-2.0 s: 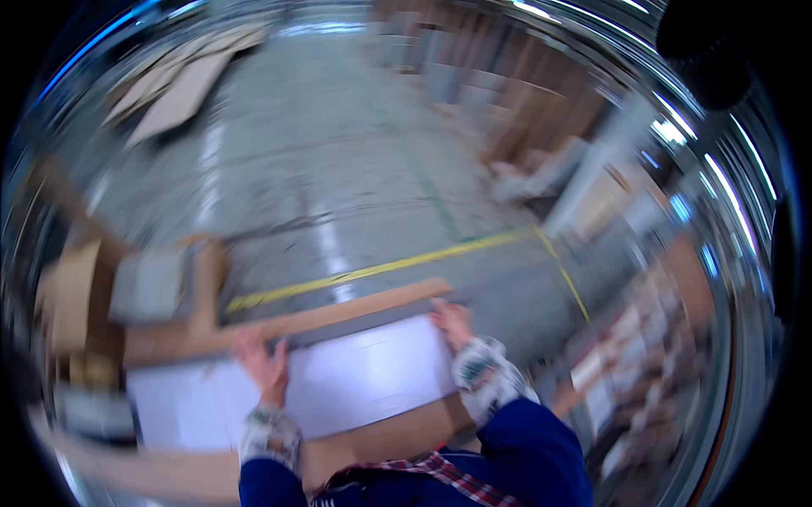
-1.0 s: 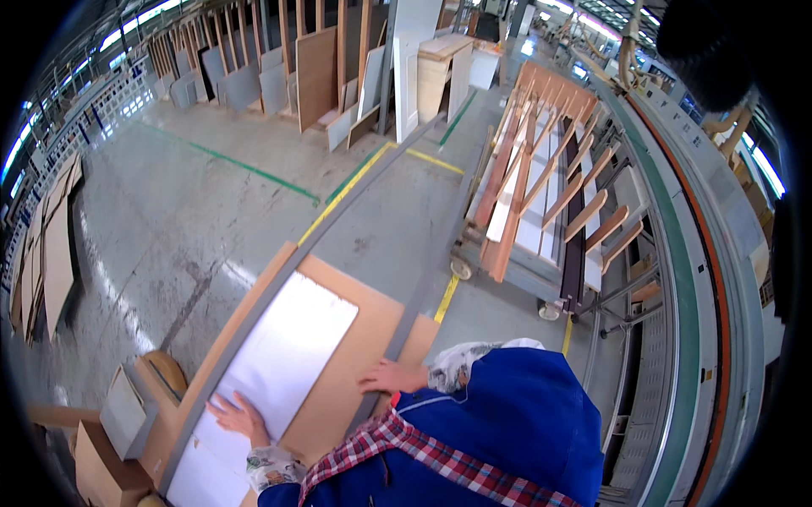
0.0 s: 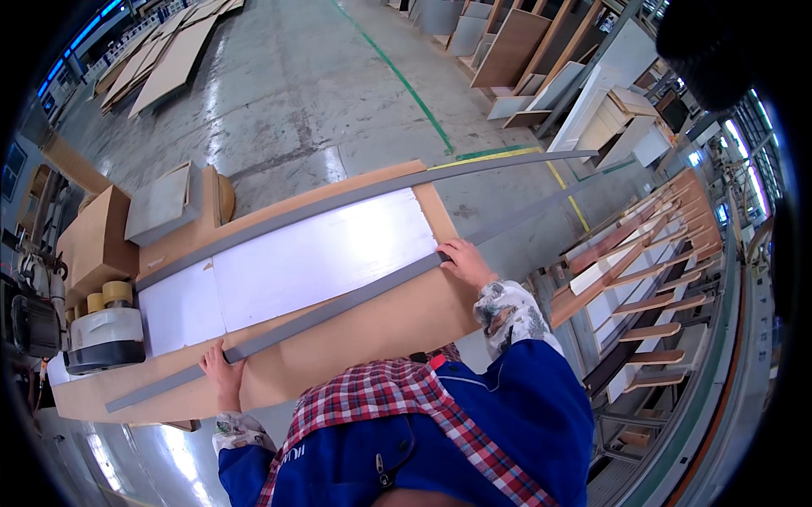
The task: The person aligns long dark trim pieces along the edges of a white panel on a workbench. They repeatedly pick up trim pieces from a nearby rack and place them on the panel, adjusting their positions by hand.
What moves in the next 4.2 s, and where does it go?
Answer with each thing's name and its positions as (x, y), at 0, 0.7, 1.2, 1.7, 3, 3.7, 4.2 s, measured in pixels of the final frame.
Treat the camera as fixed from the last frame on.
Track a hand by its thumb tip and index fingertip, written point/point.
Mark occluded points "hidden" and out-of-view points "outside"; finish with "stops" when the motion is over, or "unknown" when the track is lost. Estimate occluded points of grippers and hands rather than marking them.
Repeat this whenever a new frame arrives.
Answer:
long dark gray trim strip: (400, 276) (426, 267) (394, 283) (377, 280) (379, 266) (377, 267) (386, 259)
left hand: (242, 357)/(220, 338) (296, 327)/(276, 308) (284, 331)/(252, 316) (290, 320)/(261, 307) (297, 308)/(266, 299) (295, 309)/(265, 300) unknown
right hand: (444, 269)/(439, 250) (458, 243)/(493, 248) (476, 241)/(503, 245) (484, 235)/(510, 245) (482, 221)/(490, 239) stops

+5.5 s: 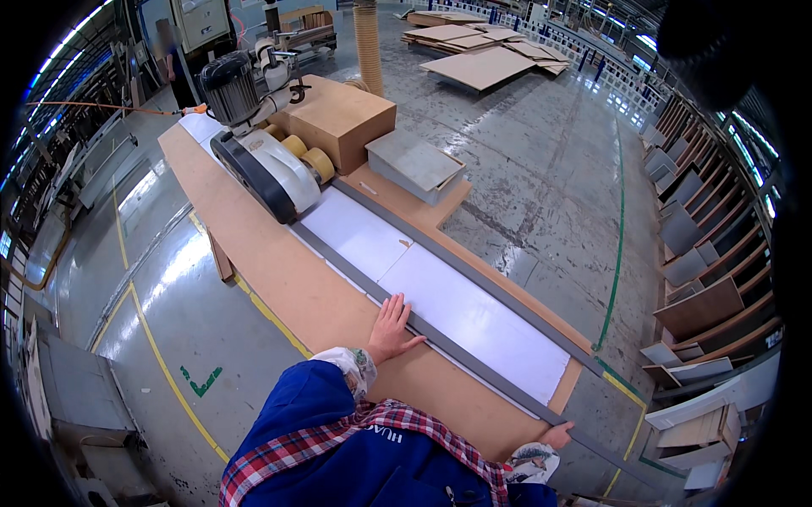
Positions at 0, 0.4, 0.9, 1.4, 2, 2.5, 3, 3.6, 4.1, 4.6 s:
long dark gray trim strip: (485, 373) (488, 374) (495, 376) (508, 370) (517, 353) stops
left hand: (422, 339)/(407, 306) (424, 340)/(409, 307) (391, 317)/(386, 294) (426, 326)/(419, 302) (457, 310)/(450, 286) (457, 310)/(451, 284) unknown
right hand: (574, 419)/(561, 435) (575, 421)/(569, 423) (585, 424)/(579, 422) (584, 411)/(578, 411) stops

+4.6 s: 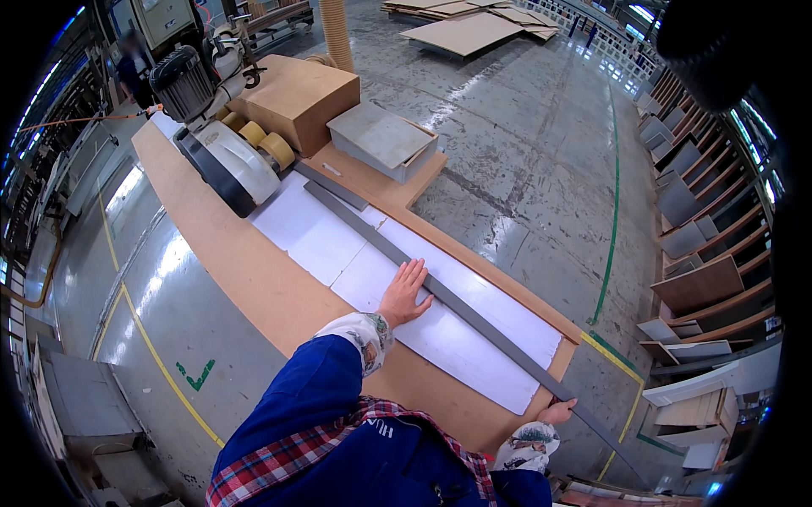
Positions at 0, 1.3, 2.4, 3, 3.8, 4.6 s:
long dark gray trim strip: (501, 341) (506, 305) (490, 289) (521, 306) stops
right hand: (576, 398)/(564, 395) (598, 371)/(592, 369) (551, 335)/(546, 337) (500, 405)/(489, 408) outside outside

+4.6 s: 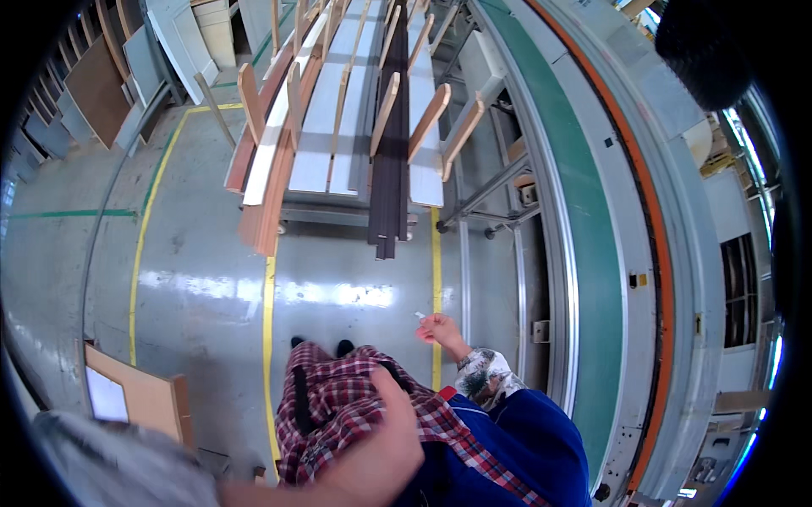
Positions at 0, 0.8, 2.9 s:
long dark gray trim strip: (373, 82) (366, 73) (314, 400)
long dark gray trim strip: (378, 85) (372, 73) (322, 396)
left hand: (389, 416)/(377, 392) (362, 214)/(343, 199) (334, 499)/(322, 503)
right hand: (421, 322)/(420, 325) (465, 320)/(462, 328) (306, 205)/(311, 205)

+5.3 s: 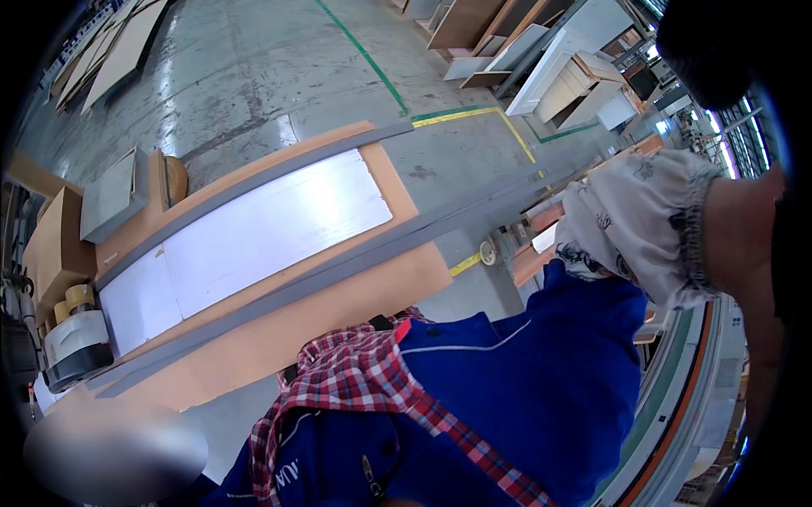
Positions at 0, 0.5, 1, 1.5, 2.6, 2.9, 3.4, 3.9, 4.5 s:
long dark gray trim strip: (368, 251) (368, 251) (368, 251) (309, 277) (325, 228) (328, 212) (314, 207) stops
right hand: (709, 97)/(715, 73) (635, 90)/(655, 86) (450, 136)/(490, 51) (368, 272)/(352, 257) (408, 182)/(425, 185) (400, 162)/(402, 177) (401, 163)/(410, 183) stops

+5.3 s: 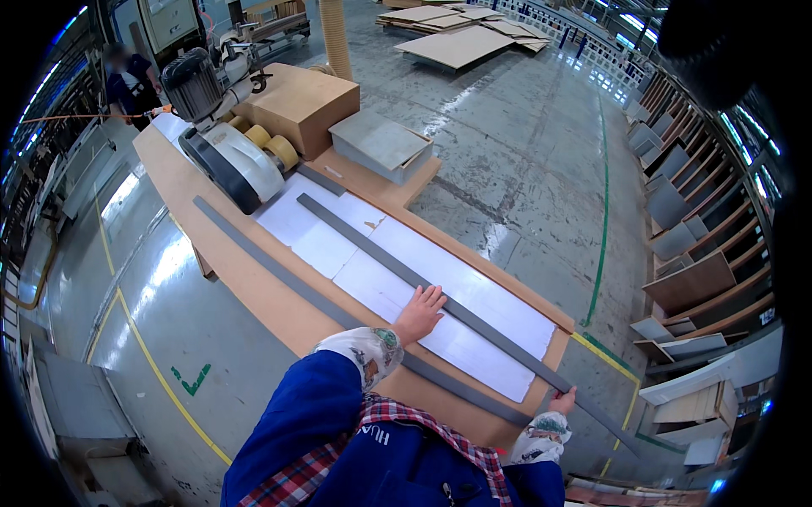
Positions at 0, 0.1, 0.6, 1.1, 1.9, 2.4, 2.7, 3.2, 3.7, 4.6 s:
long dark gray trim strip: (507, 345) (512, 345) (514, 333) (510, 315) (506, 307) (494, 286) (481, 271) stops
long dark gray trim strip: (440, 379) (440, 379) (440, 379) (440, 379) (440, 379) (440, 379) (421, 368) (433, 359) (472, 362) (528, 381)
left hand: (441, 316)/(442, 298) (447, 316)/(449, 297) (457, 303)/(457, 280) (452, 280)/(436, 251) unknown
right hand: (576, 387)/(569, 386) (581, 393)/(576, 391) (589, 386)/(585, 385) (588, 355)/(583, 354) (552, 328)/(553, 327) (471, 357)/(474, 355) (437, 387)/(442, 369) (505, 404)/(510, 386) (545, 391)/(556, 392) (546, 386)/(538, 401)

